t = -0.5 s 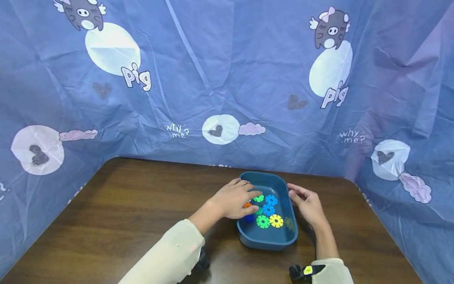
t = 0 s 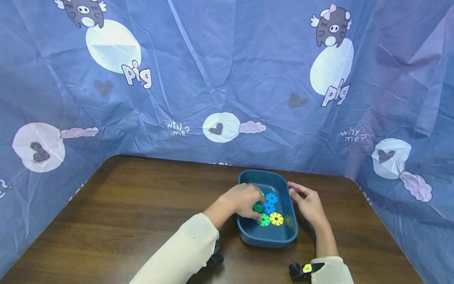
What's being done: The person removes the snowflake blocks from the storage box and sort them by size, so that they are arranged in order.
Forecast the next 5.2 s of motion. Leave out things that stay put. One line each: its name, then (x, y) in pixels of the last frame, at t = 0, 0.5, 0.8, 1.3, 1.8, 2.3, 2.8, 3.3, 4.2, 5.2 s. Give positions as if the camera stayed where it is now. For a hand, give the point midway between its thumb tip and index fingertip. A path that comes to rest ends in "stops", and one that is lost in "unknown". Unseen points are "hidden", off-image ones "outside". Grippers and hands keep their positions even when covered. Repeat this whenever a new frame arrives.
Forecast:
light green snowflake block: (264, 220) (264, 220) (264, 220) (265, 220) (268, 216) (269, 203) (249, 175) (232, 161) (221, 173) (223, 175)
left hand: (260, 208) (265, 216) (263, 216) (263, 218) (267, 213) (266, 197) (247, 171) (230, 158) (219, 169) (218, 167)

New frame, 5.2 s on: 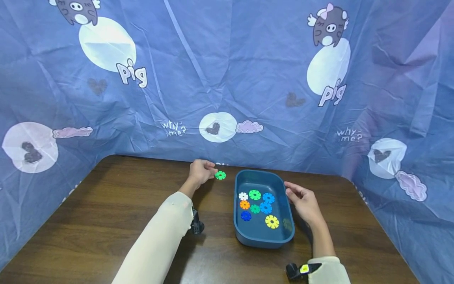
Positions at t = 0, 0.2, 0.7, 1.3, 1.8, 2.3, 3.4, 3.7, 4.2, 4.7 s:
yellow snowflake block: (272, 222) (272, 222) (272, 222) (272, 222) (272, 222) (272, 223) (273, 222) (274, 218) (266, 201) (247, 181)
left hand: (215, 167) (219, 163) (247, 170) (267, 203) (269, 216) (271, 219) (270, 216) (271, 212) (263, 195) (243, 175)

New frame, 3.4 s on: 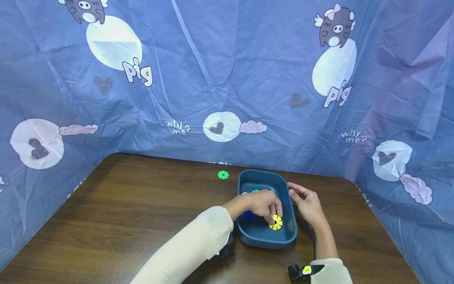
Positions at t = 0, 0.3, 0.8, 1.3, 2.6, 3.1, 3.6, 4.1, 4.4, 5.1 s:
yellow snowflake block: (276, 222) (277, 219) (269, 202) (250, 180) (210, 168) (209, 173) (212, 173) stops
left hand: (272, 216) (274, 212) (266, 195) (247, 175) (205, 166) (205, 171) (207, 170) (207, 170) (207, 170) (225, 165)

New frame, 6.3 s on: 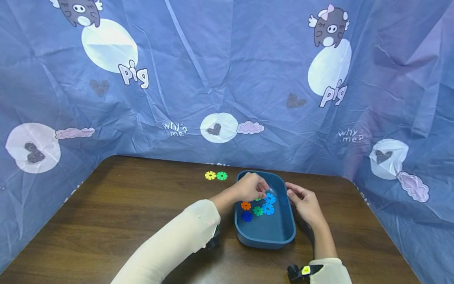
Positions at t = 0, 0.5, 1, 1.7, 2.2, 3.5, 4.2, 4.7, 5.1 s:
light blue snowflake block: (268, 209) (268, 209) (269, 209) (269, 209) (269, 210) (237, 179) (211, 172) (200, 171) (196, 173)
left hand: (263, 191) (266, 200) (267, 205) (268, 207) (267, 203) (236, 174) (210, 167) (198, 167) (193, 169)

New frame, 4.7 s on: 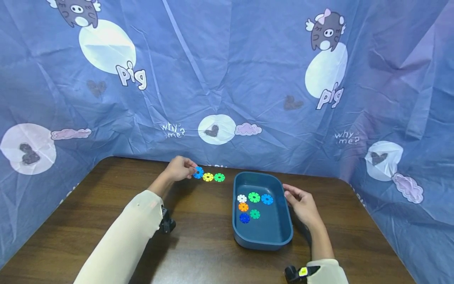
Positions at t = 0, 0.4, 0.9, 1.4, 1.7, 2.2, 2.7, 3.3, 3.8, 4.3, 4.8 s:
left hand: (196, 168) (191, 171) (191, 172) (193, 172) (192, 171) (193, 168) (217, 163) (249, 175) (262, 185) (267, 192) (263, 193)

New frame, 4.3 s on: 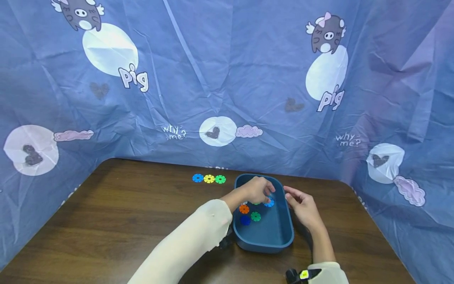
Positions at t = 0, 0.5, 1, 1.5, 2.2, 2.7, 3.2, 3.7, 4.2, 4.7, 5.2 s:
light blue snowflake block: (268, 202) (269, 202) (269, 202) (270, 206) (271, 210) (271, 210) (270, 207) (263, 199) (250, 189) (231, 183) (208, 181)
left hand: (268, 194) (264, 195) (265, 197) (267, 203) (266, 207) (267, 205) (267, 201) (260, 193) (248, 184) (229, 179) (208, 176)

